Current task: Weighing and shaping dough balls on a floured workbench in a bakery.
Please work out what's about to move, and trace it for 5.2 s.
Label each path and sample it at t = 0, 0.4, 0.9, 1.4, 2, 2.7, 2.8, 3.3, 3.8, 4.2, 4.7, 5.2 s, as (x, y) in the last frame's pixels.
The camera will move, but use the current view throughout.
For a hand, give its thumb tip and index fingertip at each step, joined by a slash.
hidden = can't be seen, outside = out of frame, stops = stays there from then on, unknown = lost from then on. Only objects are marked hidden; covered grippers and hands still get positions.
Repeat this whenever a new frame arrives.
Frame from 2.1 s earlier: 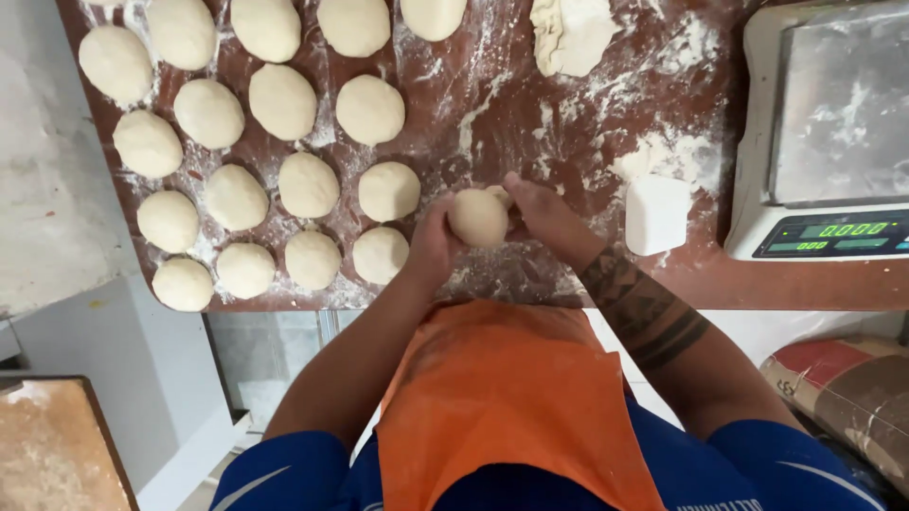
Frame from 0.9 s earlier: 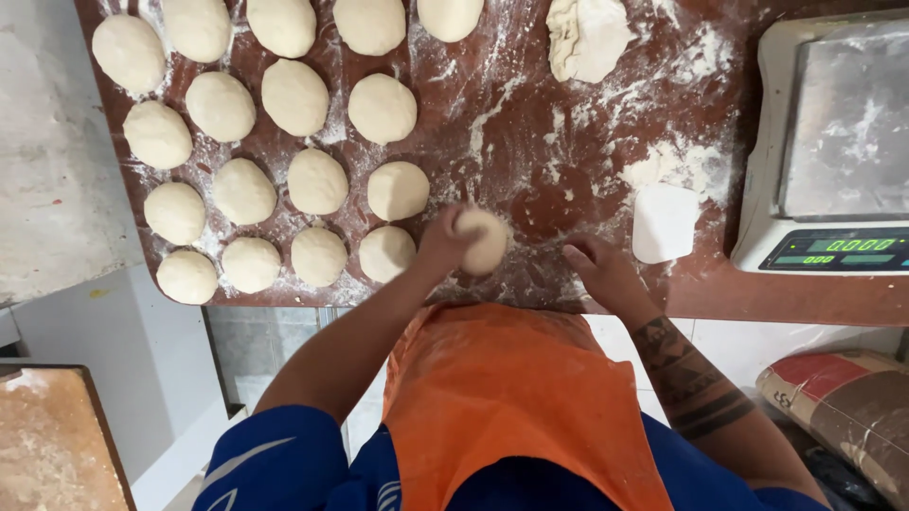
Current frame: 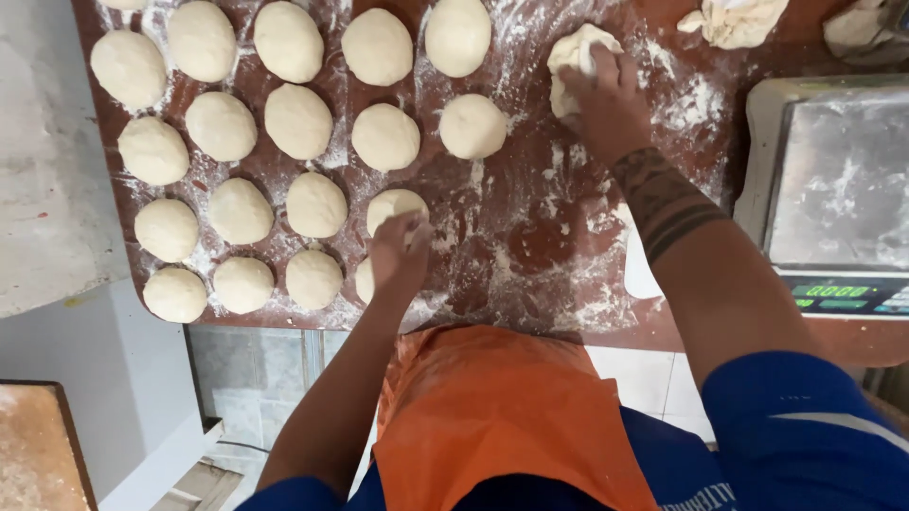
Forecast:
piece of dough: (582, 68) (557, 226) (545, 253) (593, 318) (570, 326) (574, 327) (552, 311) (552, 281) (536, 272) (555, 276) (563, 268) (528, 261)
left hand: (423, 224)/(423, 214) (427, 261)/(424, 254) (561, 237)/(564, 230) (304, 244)/(300, 250) (235, 279)/(203, 236) (436, 284)/(425, 234) (518, 308)/(514, 253) (549, 243)/(540, 241) (550, 243)/(530, 239) (583, 263)/(560, 221) (530, 246)/(501, 210) (505, 223)/(512, 227)
right hand: (568, 113)/(565, 72) (561, 250)/(555, 231) (579, 259)/(573, 222) (600, 287)/(611, 310) (583, 282)/(572, 296) (587, 279)/(574, 271) (576, 259)/(565, 247) (577, 261)/(564, 237) (587, 257)/(557, 232) (608, 261)/(587, 241) (552, 262)/(565, 254) (593, 248)/(575, 227)

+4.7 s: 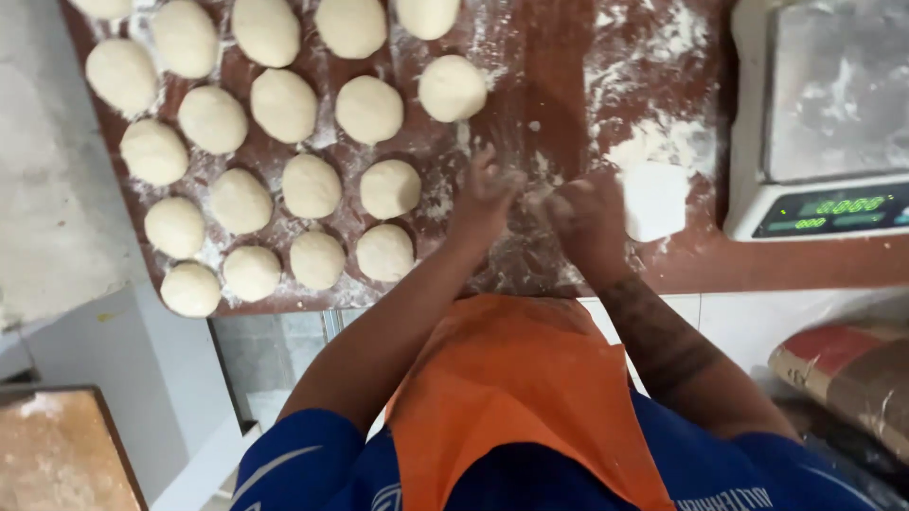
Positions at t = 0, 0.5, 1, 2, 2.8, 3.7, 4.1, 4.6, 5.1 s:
piece of dough: (558, 210) (519, 205) (528, 229) (509, 196) (498, 237) (481, 227) (489, 227) (485, 228) (487, 235)
left hand: (521, 187)/(491, 160) (493, 169)/(504, 178) (516, 195)/(511, 194) (488, 171)/(484, 173) (476, 202)/(476, 197) (447, 186)/(469, 175) (449, 190)/(490, 186) (445, 187)/(487, 180) (454, 199)/(484, 189)
right hand: (549, 208)/(561, 198) (585, 183)/(567, 169) (514, 200)/(528, 216) (499, 199)/(508, 171) (489, 218)/(494, 220) (452, 246)/(466, 176) (479, 221)/(485, 210) (468, 220)/(477, 205) (472, 218)/(489, 221)

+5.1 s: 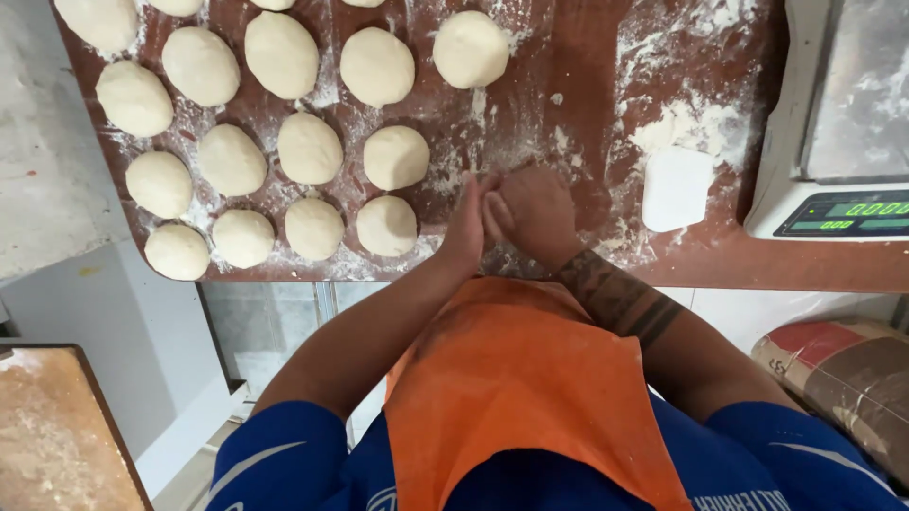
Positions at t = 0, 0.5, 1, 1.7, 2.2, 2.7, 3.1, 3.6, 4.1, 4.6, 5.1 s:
piece of dough: (500, 213) (504, 214) (474, 172) (485, 145) stops
white plastic dough scraper: (677, 189) (677, 189) (677, 189) (688, 185) (691, 206) (676, 129) (719, 217) (698, 197) (645, 147) (646, 165) (683, 158)
left hand: (470, 172)/(501, 162) (455, 175)/(498, 169) (461, 151)/(458, 139) (503, 178)/(493, 138) (449, 209)/(437, 180) (466, 227)/(460, 201) (464, 227)/(460, 205) (611, 156)/(613, 109) (651, 139)/(662, 97) (545, 106)/(585, 82) (519, 111)/(555, 111)
right hand: (488, 194)/(504, 198) (489, 205)/(508, 205) (554, 177)/(544, 157) (655, 206)/(707, 173) (681, 212)/(708, 207) (673, 162)/(683, 140) (725, 220)/(725, 235) (700, 199)/(709, 200) (638, 160)/(638, 173) (661, 158)/(644, 175) (696, 164)/(701, 183)

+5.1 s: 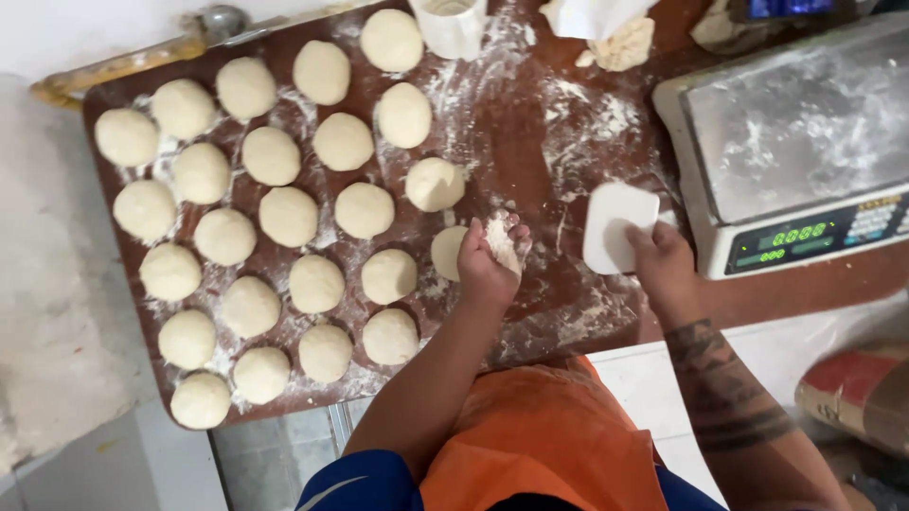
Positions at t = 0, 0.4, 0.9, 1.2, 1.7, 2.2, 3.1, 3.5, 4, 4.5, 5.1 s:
white plastic dough scraper: (619, 229) (624, 251) (624, 251) (624, 251) (624, 251) (624, 251) (624, 251) (624, 251) (624, 251) (624, 251) (604, 245)
left hand: (476, 221)/(504, 215) (536, 228)/(549, 223) (316, 338)/(293, 318) (167, 441)/(159, 425) (154, 441)/(164, 404) (184, 365)/(130, 357) (196, 289)/(150, 269) (191, 292)/(149, 268) (189, 204)/(143, 176) (153, 269)/(112, 252) (158, 348)/(128, 341)
right hand: (628, 231)/(640, 245) (567, 206)/(532, 223) (464, 271)/(467, 247) (219, 342)/(233, 343) (128, 436)/(149, 428) (134, 322)/(151, 306) (158, 155)/(152, 143) outside/(28, 88) (303, 247)/(319, 228) (546, 320)/(572, 301) (585, 260)/(654, 230)

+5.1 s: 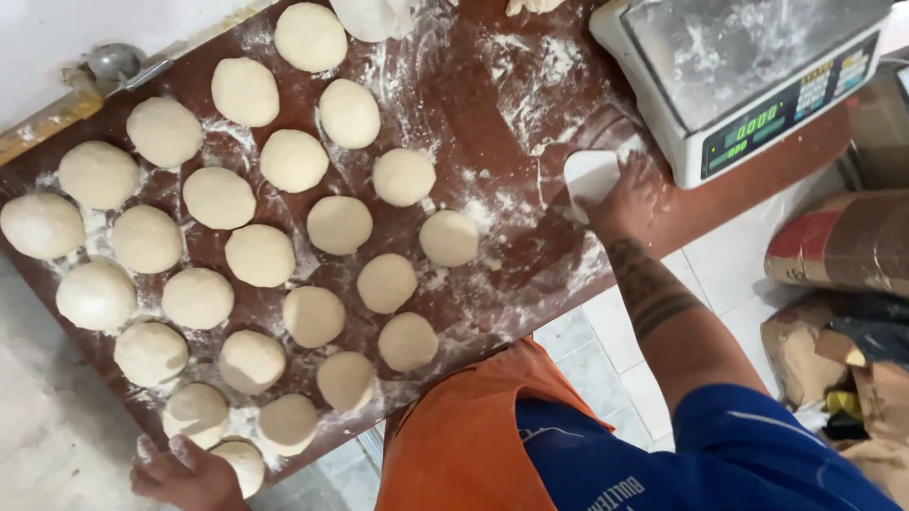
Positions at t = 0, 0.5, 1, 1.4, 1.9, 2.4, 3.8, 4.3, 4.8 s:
white plastic dough scraper: (591, 183) (530, 41) (526, 164) outside (496, 147) (424, 108) (560, 74) (610, 133) (636, 171)
left hand: (180, 436)/(144, 441) (256, 436)/(224, 432) (288, 466)/(280, 471) (309, 459)/(285, 462) (329, 463)/(334, 468) (352, 450)/(339, 444) (358, 442)/(352, 439) (379, 452)/(376, 446) (357, 459)/(355, 454)
right hand: (578, 204)/(637, 154) (572, 43)/(542, 33) (562, 147)/(524, 137) (455, 2)/outside (523, 129)/(496, 136) (434, 104)/(436, 117) (595, 72)/(578, 67) (636, 152)/(633, 129) (637, 190)/(654, 174)

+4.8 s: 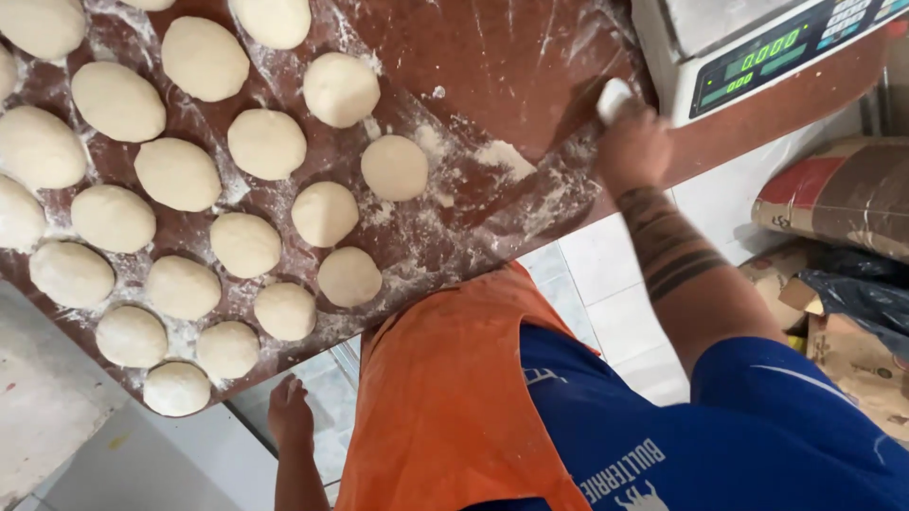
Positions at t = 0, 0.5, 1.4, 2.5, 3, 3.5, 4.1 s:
white plastic dough scraper: (614, 101) (627, 141) (460, 224) (501, 188) (482, 184) (427, 124) (467, 184)
left hand: (293, 385)/(294, 378) (283, 391)/(282, 386) (274, 427)/(275, 415) (303, 393)/(302, 387) (320, 380)/(318, 375) (321, 384)/(322, 375) (322, 374)/(322, 368)
right hand: (607, 126)/(629, 108) (607, 163)/(647, 152) (455, 232)/(485, 222) (511, 199)/(523, 168) (507, 186)/(517, 177) (455, 124)/(427, 117) (475, 192)/(465, 192)

